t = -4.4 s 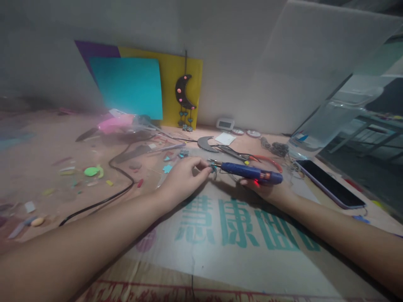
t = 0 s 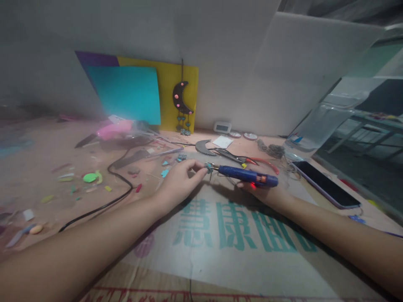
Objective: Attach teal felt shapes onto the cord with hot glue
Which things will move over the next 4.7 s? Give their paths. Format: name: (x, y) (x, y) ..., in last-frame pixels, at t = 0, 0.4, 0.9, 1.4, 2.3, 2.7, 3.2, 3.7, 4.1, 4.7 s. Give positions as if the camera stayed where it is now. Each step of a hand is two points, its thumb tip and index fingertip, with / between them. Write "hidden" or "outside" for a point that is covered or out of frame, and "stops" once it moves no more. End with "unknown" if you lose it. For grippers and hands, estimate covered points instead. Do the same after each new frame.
blue hot glue gun: (247, 175) (248, 175) (248, 175) (248, 175) (269, 141) (248, 133) (245, 140) stops
teal felt shape on a gray cord: (209, 169) (209, 168) (210, 169) (210, 170) (210, 169) (210, 170) (210, 169) (204, 159) (207, 166) (211, 171)
left hand: (206, 170)/(204, 173) (205, 170)/(205, 174) (206, 171)/(206, 174) (206, 171)/(206, 176) (207, 171)/(206, 176) (206, 171)/(205, 175) (206, 171)/(205, 175) (200, 162)/(200, 166) (205, 168)/(203, 173) (208, 171)/(206, 176)
right hand: (237, 181)/(246, 183) (238, 179)/(245, 182) (239, 179)/(246, 182) (238, 179)/(245, 182) (260, 146)/(251, 155) (247, 136)/(248, 137) (250, 142)/(255, 140) (217, 164)/(215, 153) (217, 168)/(216, 168) (215, 174)/(215, 168)

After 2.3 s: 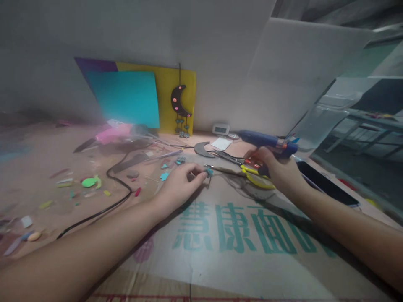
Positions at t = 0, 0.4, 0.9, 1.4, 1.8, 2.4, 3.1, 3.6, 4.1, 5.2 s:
blue hot glue gun: (266, 143) (246, 135) (243, 141) stops
teal felt shape on a gray cord: (208, 172) (209, 172) (209, 171) (203, 162) (206, 169) (210, 174) (210, 174) (211, 180) stops
left hand: (206, 174)/(205, 178) (205, 174)/(204, 178) (205, 174)/(204, 178) (199, 165)/(199, 169) (203, 171)/(202, 175) (206, 174)/(205, 179) (208, 174)/(208, 179) (208, 179)/(209, 184) (210, 180)/(213, 185) (210, 181)/(215, 182)
right hand: (258, 148)/(249, 157) (245, 138)/(246, 139) (248, 144)/(253, 141) (216, 167)/(213, 155) (215, 170)/(215, 171) (214, 176)/(213, 171) (211, 177)/(211, 179) (214, 177)/(214, 179) stops

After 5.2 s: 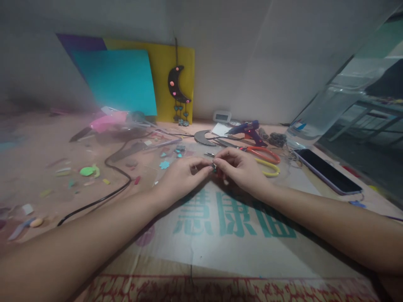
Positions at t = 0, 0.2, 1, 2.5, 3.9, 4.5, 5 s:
left hand: (211, 168)/(216, 170) (210, 167)/(215, 169) (207, 161)/(210, 167) (208, 162)/(212, 166) (210, 162)/(210, 164) stops
right hand: (213, 161)/(216, 163) (214, 161)/(214, 164) (219, 156)/(224, 159) (215, 159)/(211, 158) (211, 158)/(214, 161) stops

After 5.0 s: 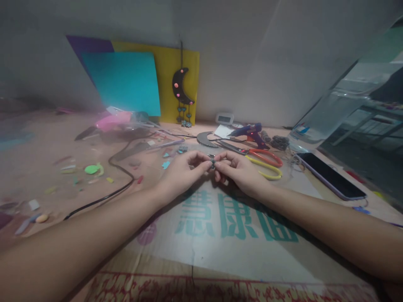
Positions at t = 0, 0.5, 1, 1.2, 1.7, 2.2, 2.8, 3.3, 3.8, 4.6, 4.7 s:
teal felt shape on a gray cord: (213, 164) (214, 164) (212, 165) (212, 165) (214, 164) (213, 162) (213, 161) (209, 155) (210, 156) (212, 157) (213, 159)
left hand: (212, 163)/(211, 165) (211, 163)/(210, 165) (212, 164)/(212, 166) (211, 163)/(212, 166) (213, 163)/(212, 166) (211, 162)/(209, 167) (210, 161)/(208, 165) (206, 156)/(204, 159) (206, 157)/(205, 160) (209, 159)/(207, 161) (211, 161)/(208, 163)

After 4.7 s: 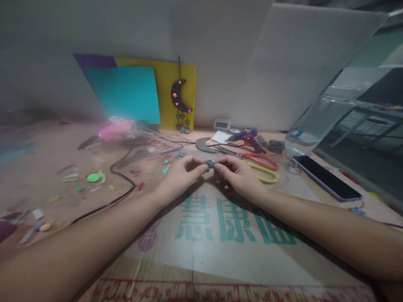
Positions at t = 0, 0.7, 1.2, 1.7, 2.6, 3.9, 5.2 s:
left hand: (209, 166)/(206, 169) (209, 171)/(211, 164) (211, 170)/(208, 151) (200, 160)/(197, 162) (200, 163)/(200, 163) (206, 169)/(206, 171) (206, 165)/(206, 167)
right hand: (214, 164)/(213, 168) (216, 164)/(216, 169) (216, 165)/(216, 169) (215, 168)/(213, 170) (214, 170)/(212, 172) (218, 162)/(213, 166) (208, 176)/(209, 170)

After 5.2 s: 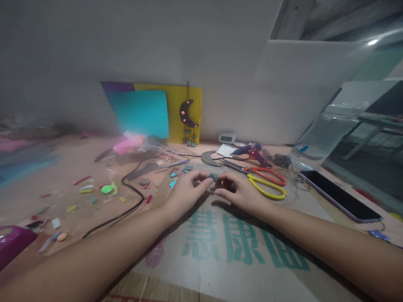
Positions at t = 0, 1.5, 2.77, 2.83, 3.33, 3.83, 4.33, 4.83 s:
blue hot glue gun: (250, 150) (250, 150) (249, 151) (249, 150) (248, 156) (245, 178) (241, 180) (242, 180)
teal felt shape on a gray cord: (213, 178) (211, 175) (214, 178) (214, 178) (209, 173) stops
left hand: (211, 179)/(212, 181) (210, 177)/(208, 181) (212, 180)/(209, 184) (212, 180)/(209, 183) (206, 174)/(206, 178) stops
right hand: (214, 190)/(215, 184) (247, 183)/(243, 183) (251, 161)/(252, 155) (252, 161)/(254, 156) (238, 162)/(237, 162) (233, 184)/(234, 184) (232, 187)/(237, 187) (232, 186)/(241, 187)

